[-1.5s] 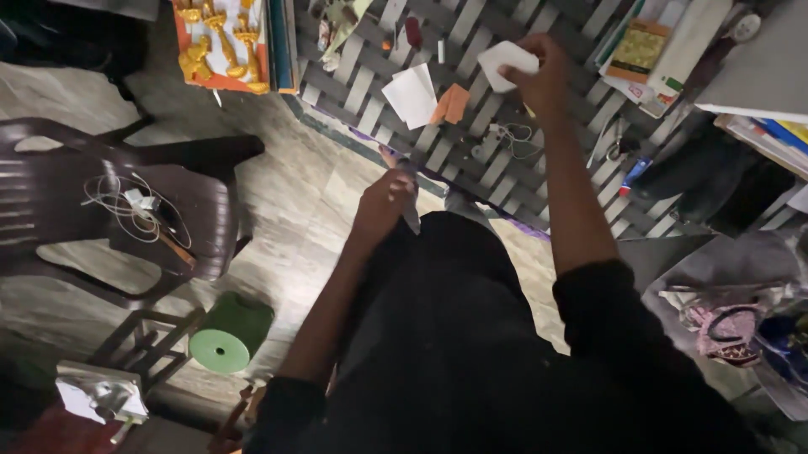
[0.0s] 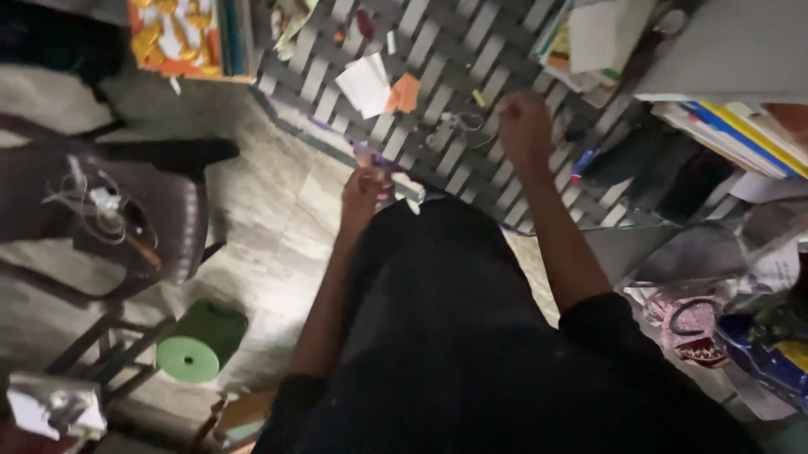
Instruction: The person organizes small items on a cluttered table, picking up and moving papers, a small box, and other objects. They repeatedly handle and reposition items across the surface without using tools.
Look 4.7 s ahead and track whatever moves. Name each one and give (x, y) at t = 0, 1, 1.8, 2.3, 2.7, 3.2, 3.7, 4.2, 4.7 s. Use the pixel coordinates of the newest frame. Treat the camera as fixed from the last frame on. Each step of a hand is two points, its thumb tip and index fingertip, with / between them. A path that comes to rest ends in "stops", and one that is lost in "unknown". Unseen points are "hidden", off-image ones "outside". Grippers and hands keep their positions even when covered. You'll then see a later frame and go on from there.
orange paper: (403, 93) (389, 105) (486, 143) (466, 132) stops
white rectangular paper: (367, 83) (367, 83) (368, 102) (355, 112) (423, 97) (413, 98) stops
small white square paper: (348, 86) (348, 86) (348, 100) (330, 106) (315, 111) (327, 102) stops
teal comb: hidden hidden hidden outside outside outside outside (282, 21) (332, 16)
left hand: (380, 179)/(381, 173) (321, 161)/(323, 151) (360, 104)/(345, 79) (322, 111)/(331, 103) (319, 121)/(311, 105) outside outside (292, 41)/(302, 23) (301, 18)/(300, 7)
right hand: (502, 108)/(508, 101) (386, 102)/(389, 97) (488, 135)/(492, 127) (353, 110)/(354, 104) (426, 90)/(432, 86) (429, 157)/(434, 146) (429, 180)/(438, 174) (330, 67)/(334, 51) (371, 76)/(374, 69)

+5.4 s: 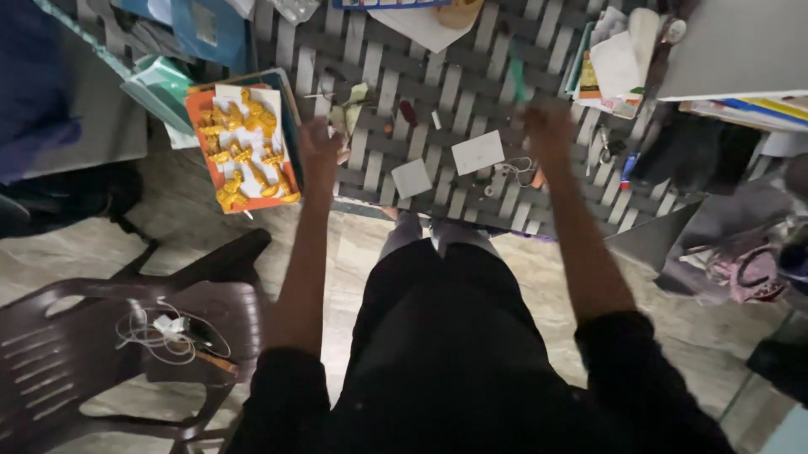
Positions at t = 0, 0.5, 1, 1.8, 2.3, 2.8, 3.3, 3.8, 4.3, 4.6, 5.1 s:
teal comb: (518, 79) (571, 22) stops
dark thin-framed eyeglasses: (345, 77) (325, 81) (325, 81) (325, 81) (325, 81) (325, 81) (325, 81) (324, 78) (394, 127) (435, 169) (445, 184)
pale green cloth: (350, 108) (350, 108) (346, 103) (395, 154) (403, 163) (460, 160) (477, 178) (469, 189) (466, 177) stops
small crumpled white scrap: hidden hidden hidden (369, 149) (383, 156) (396, 164) stops
left hand: (343, 136)/(326, 120) (376, 206)/(370, 199) (347, 135)/(332, 113) (379, 175)/(377, 162) (377, 148)/(368, 149) (338, 93)/(335, 87) (337, 115)/(329, 101) (345, 89)/(320, 83) (389, 119)/(392, 113) (434, 175)/(444, 176) (446, 190)/(449, 173)
right hand: (527, 112)/(524, 111) (440, 89)/(456, 61) (414, 221)/(408, 211) (412, 168)/(411, 152) (421, 175)/(419, 165) (474, 170)/(473, 166) (493, 193)/(494, 191) (478, 199)/(484, 202) (467, 144)/(465, 129) (460, 156)/(449, 141) (481, 177)/(482, 161)

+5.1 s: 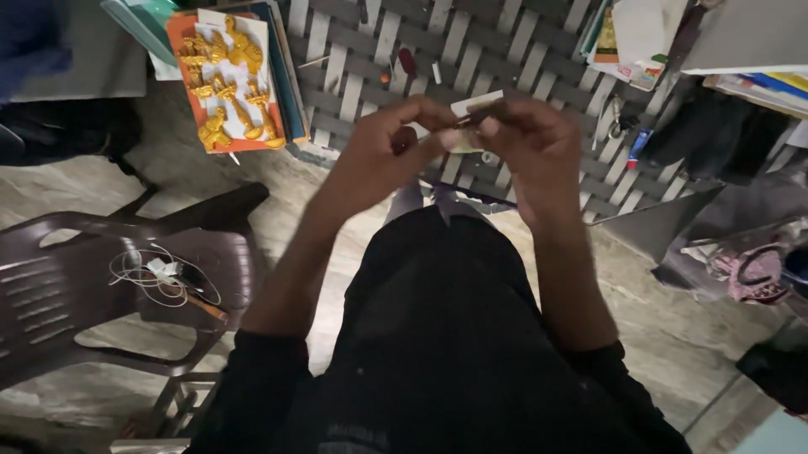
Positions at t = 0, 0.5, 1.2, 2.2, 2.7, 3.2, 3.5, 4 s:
dark thin-framed eyeglasses: (448, 126) (449, 151) (488, 245) (579, 233) (529, 186) (418, 80) (396, 30) hidden
pale green cloth: (465, 143) (465, 143) (465, 143) (465, 143) (465, 143) (465, 143) (465, 143) (512, 123)
left hand: (449, 139)/(453, 121) (460, 163)/(458, 128) (466, 236)/(466, 207) (532, 255)/(523, 236) (508, 185)/(515, 167) (398, 61)/(408, 58) (388, 11)/(388, 8) unknown
right hand: (488, 127)/(490, 109) (480, 157)/(493, 127) (489, 236)/(499, 194) (605, 178)/(585, 154) (532, 153)/(512, 139) (445, 105)/(438, 102) (436, 73)/(431, 66) (508, 150)/(511, 131)

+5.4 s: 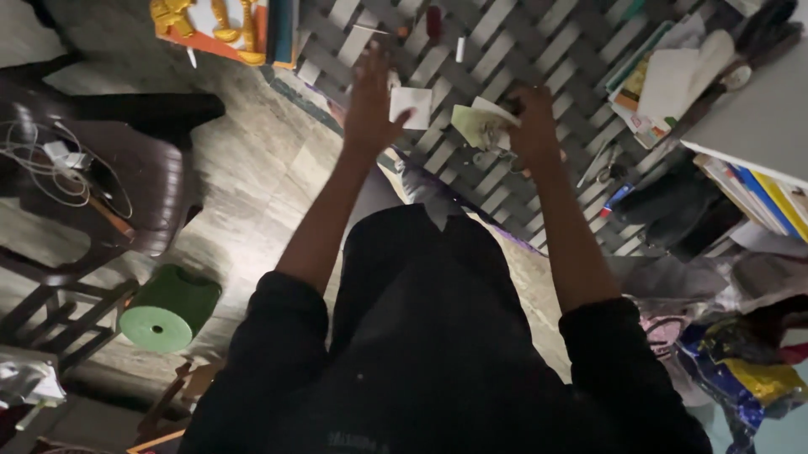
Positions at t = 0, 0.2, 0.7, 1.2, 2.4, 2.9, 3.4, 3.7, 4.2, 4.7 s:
white rectangular paper: (496, 111) (502, 99) (467, 130) (459, 151) hidden (422, 33) outside (474, 3) (454, 22) outside
small white square paper: (412, 107) (412, 107) (412, 107) (412, 107) (412, 107) (412, 107) (412, 107) (412, 107) (413, 117) (446, 103)
pale green cloth: (477, 126) (482, 113) (446, 144) (437, 157) (358, 3) stops
left hand: (413, 110)/(382, 55) (425, 123)/(398, 63) (449, 159)/(445, 121) (449, 144)/(447, 122) (335, 115)/(325, 96) (335, 117)/(325, 93) (338, 114)/(321, 87) (345, 119)/(333, 94) (390, 146)/(381, 117) (414, 139)/(406, 111)
right hand: (504, 125)/(513, 100) (512, 117)/(518, 104) (490, 143)/(484, 129) (477, 146)/(480, 133) unknown

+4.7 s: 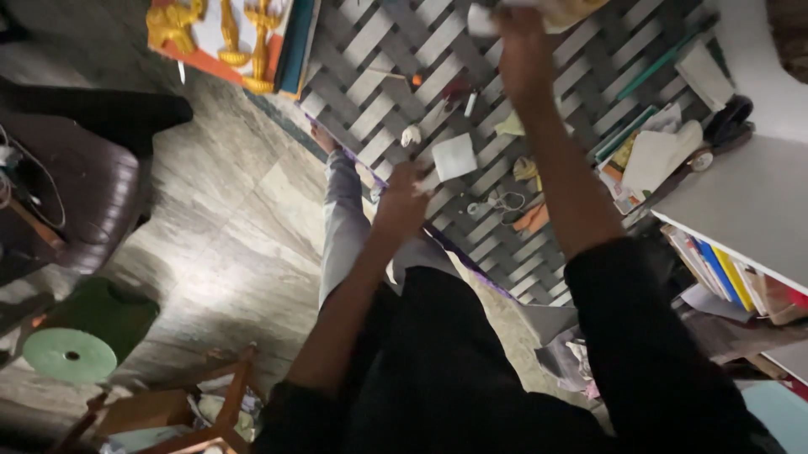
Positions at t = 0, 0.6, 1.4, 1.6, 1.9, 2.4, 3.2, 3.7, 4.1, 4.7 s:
white rectangular paper: (482, 19) (585, 19) (548, 80) (553, 115) (607, 83) (552, 58) (441, 28) (430, 128) (308, 18) (453, 27)
small white square paper: (453, 158) (453, 145) (453, 145) (453, 145) (453, 145) (444, 148) (402, 178) stops
pale green cloth: (515, 124) (515, 124) (515, 124) (509, 137) (482, 151) stops
white chalk piece: (470, 105) (470, 105) (470, 105) (470, 105) (470, 105) (470, 105) (470, 105) (458, 144) (454, 138) (447, 128)
left hand: (426, 195)/(423, 168) (335, 180)/(324, 154) (367, 174)/(349, 149) (373, 172)/(355, 148) (385, 172)/(373, 145) (424, 185)/(427, 155) (442, 157)/(416, 102) (308, 172)/(260, 141) (306, 176)/(271, 147) (327, 170)/(286, 137)
right hand: (509, 41)/(492, 18) (589, 46)/(593, 13) (535, 96)/(541, 90) (564, 127)/(565, 113) (601, 114)/(603, 91) (548, 86)/(549, 62) (469, 40)/(453, 20) (458, 128)/(443, 114) (351, 16)/(351, 8) (478, 59)/(468, 34)

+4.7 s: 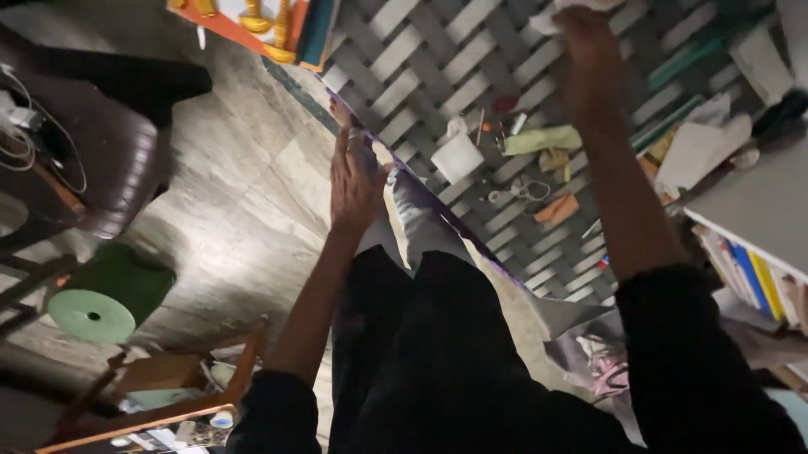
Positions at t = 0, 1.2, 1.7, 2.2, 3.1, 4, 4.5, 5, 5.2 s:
orange paper: (557, 211) (557, 211) (502, 187) (502, 181) (501, 170) (549, 249) (503, 213) (519, 279) (515, 260)
white rectangular paper: (545, 21) hidden hidden (520, 70) stops
dark red oval piece: (505, 105) (505, 105) (487, 136) (495, 142) stops
yellow chalk piece: (567, 170) (567, 170) (481, 176) hidden hidden hidden hidden hidden hidden
tangled white cord: (526, 192) (526, 192) (487, 188) (519, 182) stops
left hand: (393, 164)/(356, 132) (488, 127)/(500, 75) (475, 167)/(496, 125) (399, 135)/(392, 88) (361, 148)/(356, 142) (382, 177)/(381, 169) (516, 303)/(545, 268) (561, 334)/(561, 329) (563, 318)/(564, 308)
right hand: (557, 52)/(549, 26) (587, 231)/(601, 208) (561, 194)/(577, 174) unknown

